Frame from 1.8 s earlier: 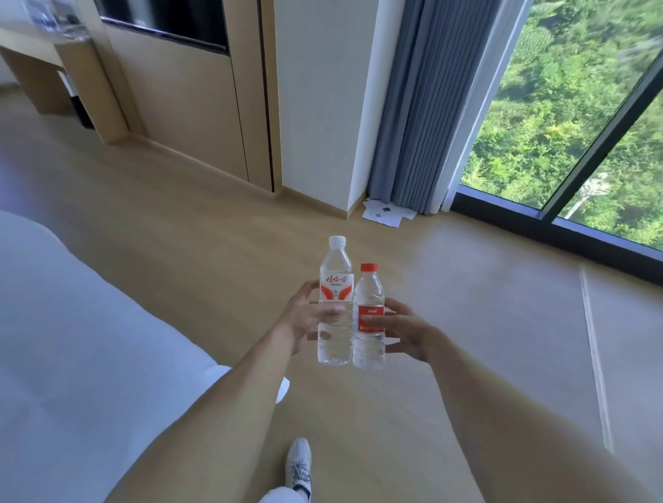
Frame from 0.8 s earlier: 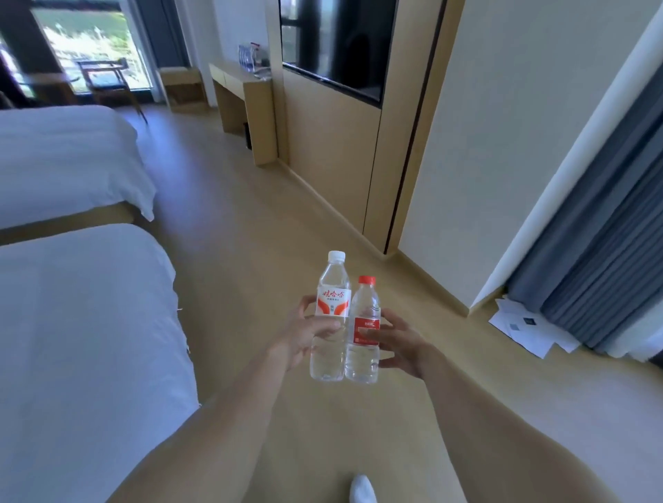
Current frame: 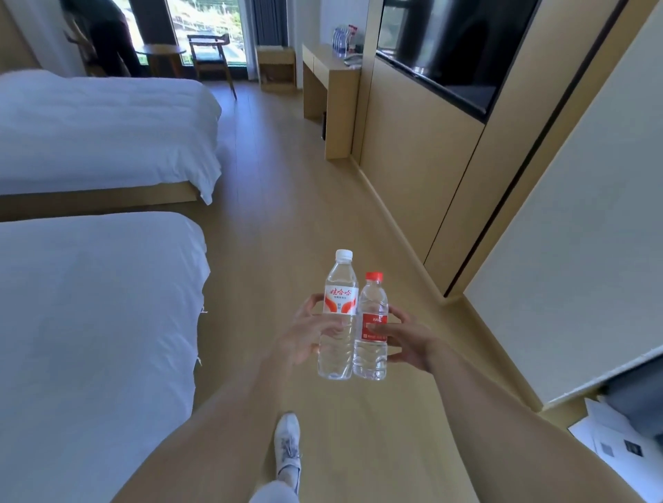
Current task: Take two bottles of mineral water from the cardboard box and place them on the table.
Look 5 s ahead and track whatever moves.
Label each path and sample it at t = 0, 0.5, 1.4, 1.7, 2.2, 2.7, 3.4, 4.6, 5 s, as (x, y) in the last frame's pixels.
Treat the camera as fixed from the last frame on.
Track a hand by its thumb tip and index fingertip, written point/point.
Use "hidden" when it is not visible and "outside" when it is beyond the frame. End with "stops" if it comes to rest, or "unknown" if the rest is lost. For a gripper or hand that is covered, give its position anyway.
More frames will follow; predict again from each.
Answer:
tall white-capped water bottle with red and white label: (339, 317) (306, 219) (294, 140) (290, 130) (272, 106) (259, 94) (256, 76) (268, 53) (284, 46)
small red-capped water bottle with red label: (372, 327) (330, 224) (311, 147) (305, 134) (285, 109) (270, 97) (266, 78) (275, 58) (290, 51)
left hand: (349, 328)/(339, 301) (312, 224)/(307, 211) (300, 139)/(294, 136) (293, 130)/(289, 127) (276, 104)/(273, 105) (262, 91)/(259, 93) (259, 73)/(256, 75) (269, 51)/(269, 52) (285, 45)/(285, 46)
right hand: (366, 334)/(371, 308) (325, 226)/(329, 216) (309, 147)/(309, 143) (303, 134)/(302, 132) (282, 107)/(285, 108) (267, 93)/(270, 97) (264, 74)/(266, 79) (273, 54)/(276, 58) (288, 47)/(291, 51)

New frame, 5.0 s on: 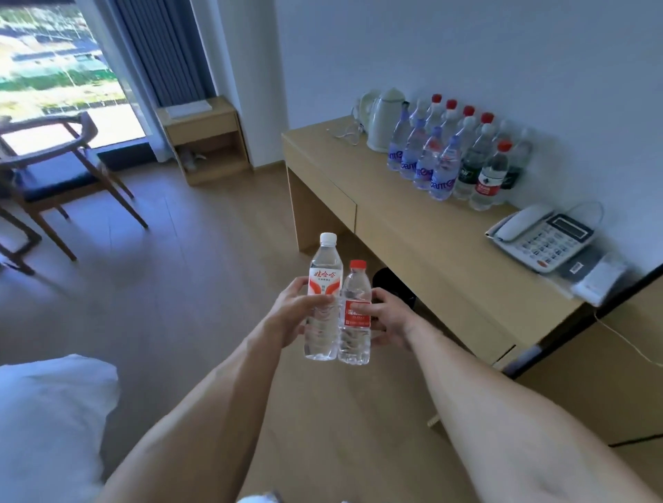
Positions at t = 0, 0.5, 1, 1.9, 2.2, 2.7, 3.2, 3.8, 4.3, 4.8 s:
tall white-capped water bottle with red and white label: (323, 299) (370, 224) (402, 192) (446, 185) (447, 185) (441, 167) (450, 171) (465, 162) stops
small red-capped water bottle with red label: (355, 313) (392, 243) (417, 212) (464, 199) (463, 200) (459, 192) (460, 194) (461, 195) (477, 181) (481, 178)
left hand: (334, 301)/(324, 285) (376, 227)/(374, 217) (401, 195)/(410, 188) (441, 194)/(451, 175) (441, 195)/(453, 176) (453, 160)/(470, 142) (471, 154)/(484, 147) (481, 144)/(494, 136) stops
right hand: (348, 308)/(354, 300) (388, 236)/(395, 234) (414, 204)/(427, 205) (453, 201)/(479, 188) (452, 203)/(477, 189) (465, 188)/(478, 175) (466, 190)/(477, 179) (471, 191)/(479, 180) (486, 175)/(497, 166) (490, 170)/(501, 161)

